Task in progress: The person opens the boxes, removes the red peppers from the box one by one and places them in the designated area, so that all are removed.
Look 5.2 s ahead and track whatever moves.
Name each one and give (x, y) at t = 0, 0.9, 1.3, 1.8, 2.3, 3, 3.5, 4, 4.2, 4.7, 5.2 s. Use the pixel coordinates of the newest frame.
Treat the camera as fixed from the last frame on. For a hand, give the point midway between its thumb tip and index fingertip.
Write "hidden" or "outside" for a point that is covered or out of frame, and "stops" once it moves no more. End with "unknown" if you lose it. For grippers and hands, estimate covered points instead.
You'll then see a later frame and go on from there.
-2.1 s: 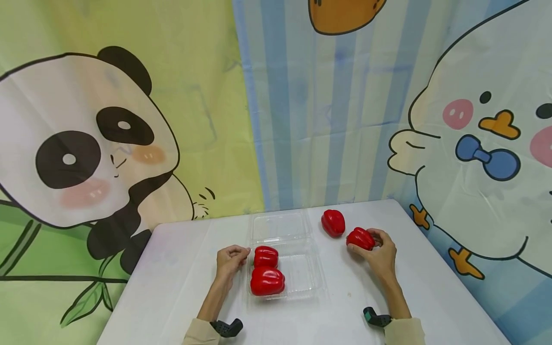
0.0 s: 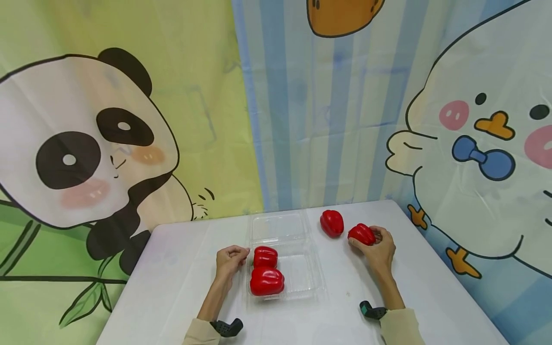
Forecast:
red bell pepper: (361, 235) (362, 233) (363, 232) (362, 231) (362, 229) (361, 224) (358, 220) (360, 218) (358, 219) (357, 219) hidden
right hand: (363, 234) (364, 232) (365, 231) (364, 229) (365, 227) (364, 221) (361, 217) stops

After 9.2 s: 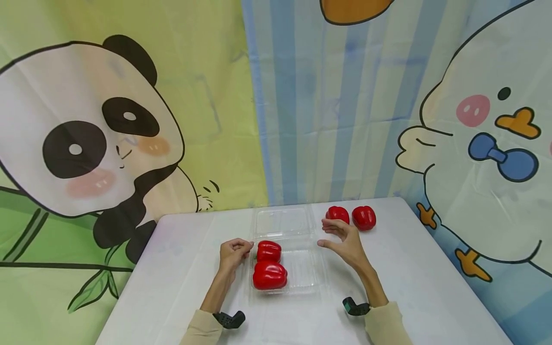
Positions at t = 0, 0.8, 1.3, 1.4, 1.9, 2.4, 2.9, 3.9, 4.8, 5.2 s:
right hand: (319, 231) (305, 241) (296, 247) (294, 248) (290, 254) (286, 261) (281, 264) (271, 275) stops

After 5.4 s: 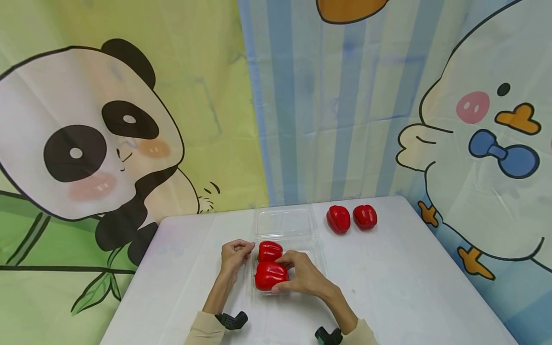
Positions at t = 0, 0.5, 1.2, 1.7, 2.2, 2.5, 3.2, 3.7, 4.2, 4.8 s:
red bell pepper: (272, 276) (272, 276) (274, 274) (275, 275) (278, 272) (279, 271) (280, 267) (283, 266) (286, 264) (288, 262)
right hand: (270, 278) (270, 277) (272, 275) (273, 274) (276, 272) (276, 271) (277, 268) (280, 266) (283, 264) (286, 262)

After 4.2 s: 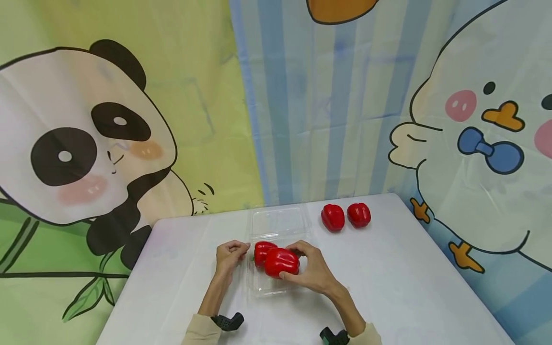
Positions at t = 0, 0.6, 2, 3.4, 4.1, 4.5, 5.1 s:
red bell pepper: (282, 264) (284, 261) (288, 257) (293, 252) (296, 249) (298, 248) (301, 245)
right hand: (279, 263) (281, 262) (286, 258) (291, 253) (296, 251) (296, 250) (301, 247)

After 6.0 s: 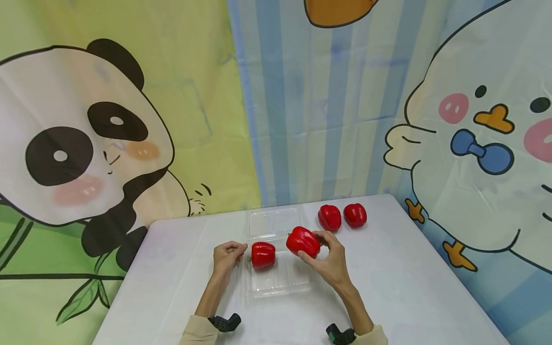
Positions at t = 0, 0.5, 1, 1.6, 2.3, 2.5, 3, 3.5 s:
red bell pepper: (304, 242) (306, 240) (309, 240) (315, 237) (319, 236) (321, 237) (326, 236) (332, 236)
right hand: (304, 245) (306, 243) (309, 242) (316, 240) (321, 239) (322, 238) (328, 238) (335, 237)

